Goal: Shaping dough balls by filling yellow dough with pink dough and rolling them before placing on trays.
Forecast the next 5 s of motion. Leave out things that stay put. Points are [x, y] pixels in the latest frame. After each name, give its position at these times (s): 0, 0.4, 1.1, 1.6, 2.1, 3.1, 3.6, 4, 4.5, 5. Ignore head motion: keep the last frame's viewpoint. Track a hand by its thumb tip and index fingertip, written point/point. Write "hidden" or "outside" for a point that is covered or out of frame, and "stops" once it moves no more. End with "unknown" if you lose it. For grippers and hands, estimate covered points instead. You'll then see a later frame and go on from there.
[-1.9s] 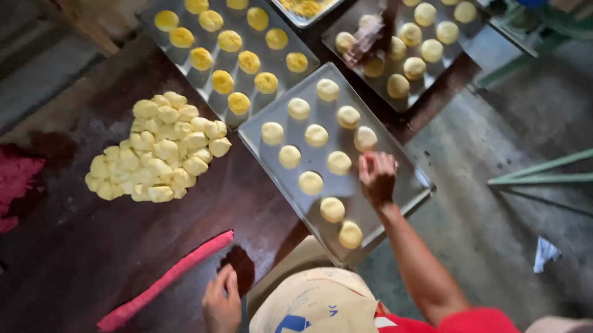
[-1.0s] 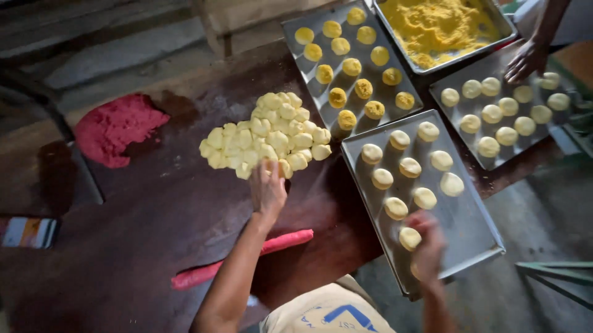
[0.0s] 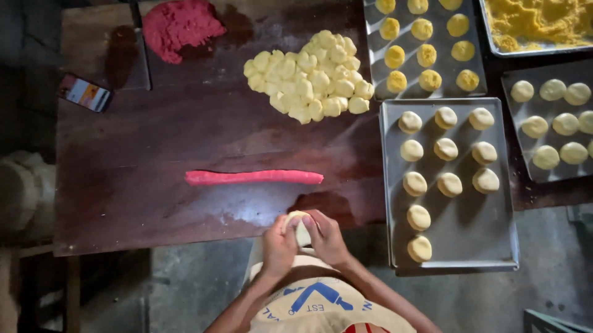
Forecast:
yellow dough ball: [298, 227] [224, 199] [294, 187] [349, 217] [353, 229] [320, 205] [325, 203] [324, 200] [319, 202] [452, 217]
small pink dough piece: hidden hidden [291, 198] [347, 216] hidden hidden hidden hidden hidden hidden
left hand: [297, 217]/[299, 225] [215, 193]/[220, 200] [295, 194]/[296, 189] [344, 232]/[340, 193] [344, 240]/[350, 226] [306, 208]/[310, 193] [320, 207]/[323, 204] [308, 213]/[319, 202] [292, 206]/[301, 197] [292, 198]/[294, 193]
right hand: [304, 217]/[296, 216] [305, 181]/[305, 174] [284, 201]/[284, 184] [353, 217]/[355, 202] [354, 241]/[356, 214] [320, 205]/[322, 204] [321, 219]/[325, 203] [301, 234]/[315, 205] [331, 193]/[333, 187] [434, 222]/[449, 217]

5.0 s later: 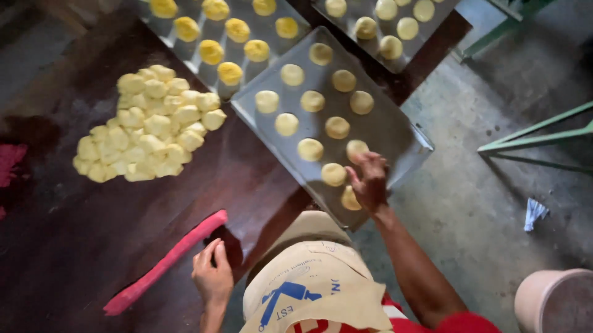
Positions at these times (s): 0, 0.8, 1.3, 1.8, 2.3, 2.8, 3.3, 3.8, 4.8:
yellow dough ball: hidden hidden [151, 180] [251, 236] [140, 291] [190, 248] [263, 219] [225, 242] [252, 244]
small pink dough piece: hidden hidden hidden hidden hidden [237, 221] [267, 220] hidden hidden
left hand: [219, 246]/[219, 240] [166, 180]/[160, 165] [123, 179]/[121, 170] [239, 235]/[251, 241] [121, 302]/[135, 293] [183, 245]/[191, 243] [261, 220]/[263, 208] [228, 248]/[221, 230] [257, 261]/[246, 240]
right hand: [347, 168]/[354, 156] [354, 157]/[351, 144] [267, 229]/[263, 214] [251, 236]/[246, 235] [212, 226]/[201, 215] [242, 228]/[231, 222] [260, 229]/[258, 210] [223, 257]/[222, 225] [254, 254]/[248, 229]

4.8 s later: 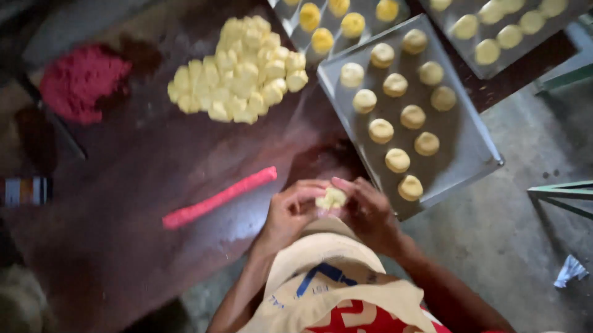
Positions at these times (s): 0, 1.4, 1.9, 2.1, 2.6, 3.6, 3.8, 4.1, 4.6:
yellow dough ball: [332, 199] [309, 175] [304, 176] [310, 184] [476, 125] [456, 123] stops
yellow dough ball: hidden hidden hidden hidden hidden hidden [199, 83] [209, 79] [329, 170]
left hand: [333, 215]/[328, 193] [303, 194]/[300, 172] [269, 190]/[268, 182] [260, 200]/[265, 198] [325, 189]/[325, 182] [187, 110]/[192, 111] [205, 82]/[202, 64] [211, 84]/[213, 70] [323, 161]/[327, 163]
right hand: [334, 207]/[334, 183] [307, 208]/[304, 182] [306, 171]/[310, 167] [313, 186]/[317, 186] [451, 137]/[458, 136] [421, 155]/[413, 146] [303, 203]/[300, 194] [308, 182]/[313, 175] [352, 168]/[350, 146]

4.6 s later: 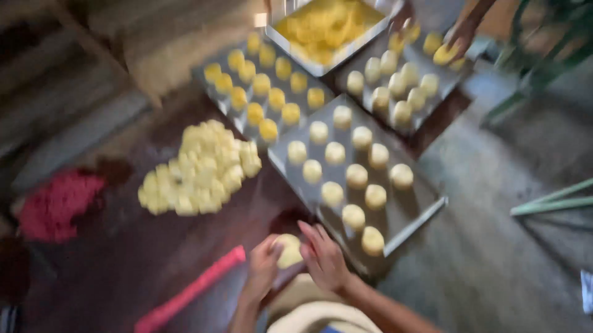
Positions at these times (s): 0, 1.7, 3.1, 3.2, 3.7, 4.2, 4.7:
yellow dough ball: [288, 251] [259, 291] [250, 277] [251, 283] [298, 254] [301, 249] [294, 244]
small pink dough piece: hidden [287, 250] [229, 285] hidden hidden hidden hidden
left hand: [283, 243]/[290, 242] [257, 288]/[262, 287] [233, 293]/[227, 266] [235, 290]/[236, 273] [293, 268]/[299, 256] [299, 256]/[289, 236] [287, 252]/[283, 242]
right hand: [305, 247]/[301, 225] [284, 255]/[291, 256] [231, 287]/[225, 266] [233, 292]/[228, 273] [297, 264]/[297, 260] [300, 246]/[297, 239] [282, 251]/[281, 239]

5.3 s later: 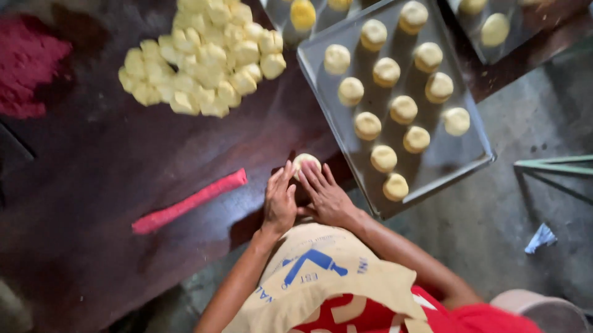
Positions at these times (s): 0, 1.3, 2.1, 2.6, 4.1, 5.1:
yellow dough ball: [306, 166] [422, 169] stops
yellow dough ball: hidden hidden [211, 91] [182, 45] [198, 206] [289, 223]
left hand: [292, 188]/[294, 167] [316, 184]/[317, 176] [215, 88]/[217, 78] [167, 40]/[178, 43] [191, 204]/[197, 199] [295, 226]/[285, 207]
right hand: [297, 217]/[298, 176] [424, 193]/[428, 197] [410, 186]/[400, 180] [333, 218]/[332, 209] [242, 198]/[240, 195] [297, 231]/[289, 208]

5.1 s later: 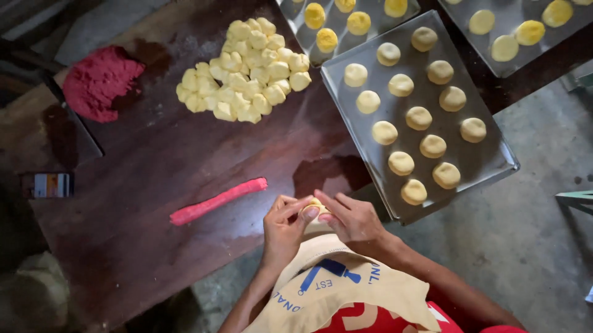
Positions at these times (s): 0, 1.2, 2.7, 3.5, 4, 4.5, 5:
yellow dough ball: [315, 209] [283, 189] [300, 200] [492, 159] [481, 168] stops
left hand: [320, 212]/[312, 195] [284, 202]/[282, 189] [243, 200]/[246, 192] [369, 206]/[368, 205] [380, 197]/[380, 201] [393, 193]/[385, 198] [387, 196]/[384, 206]
right hand: [322, 217]/[316, 194] [293, 191]/[294, 192] [316, 202]/[314, 203] [456, 179]/[476, 154] [505, 157]/[499, 147] [498, 142]/[499, 143] [501, 143]/[502, 144]

